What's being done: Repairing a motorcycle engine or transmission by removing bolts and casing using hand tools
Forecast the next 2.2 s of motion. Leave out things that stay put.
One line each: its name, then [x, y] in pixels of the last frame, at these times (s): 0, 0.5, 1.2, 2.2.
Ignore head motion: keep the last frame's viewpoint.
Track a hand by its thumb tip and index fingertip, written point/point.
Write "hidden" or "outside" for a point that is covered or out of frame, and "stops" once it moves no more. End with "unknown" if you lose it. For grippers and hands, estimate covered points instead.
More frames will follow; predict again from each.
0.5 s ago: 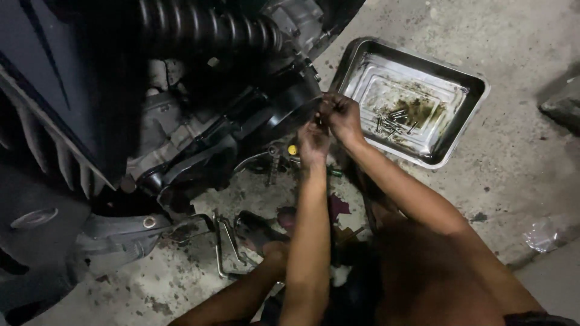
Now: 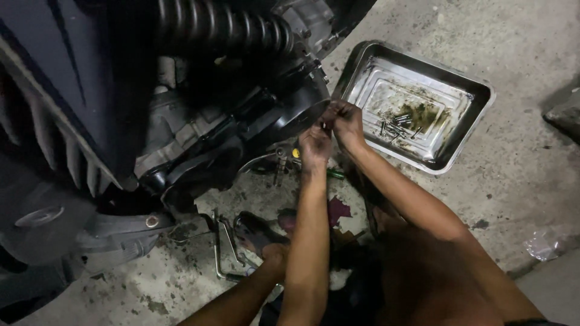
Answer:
left hand: [317, 115]/[313, 117] [314, 121]/[312, 125] [305, 114]/[312, 116] [313, 110]/[310, 112]

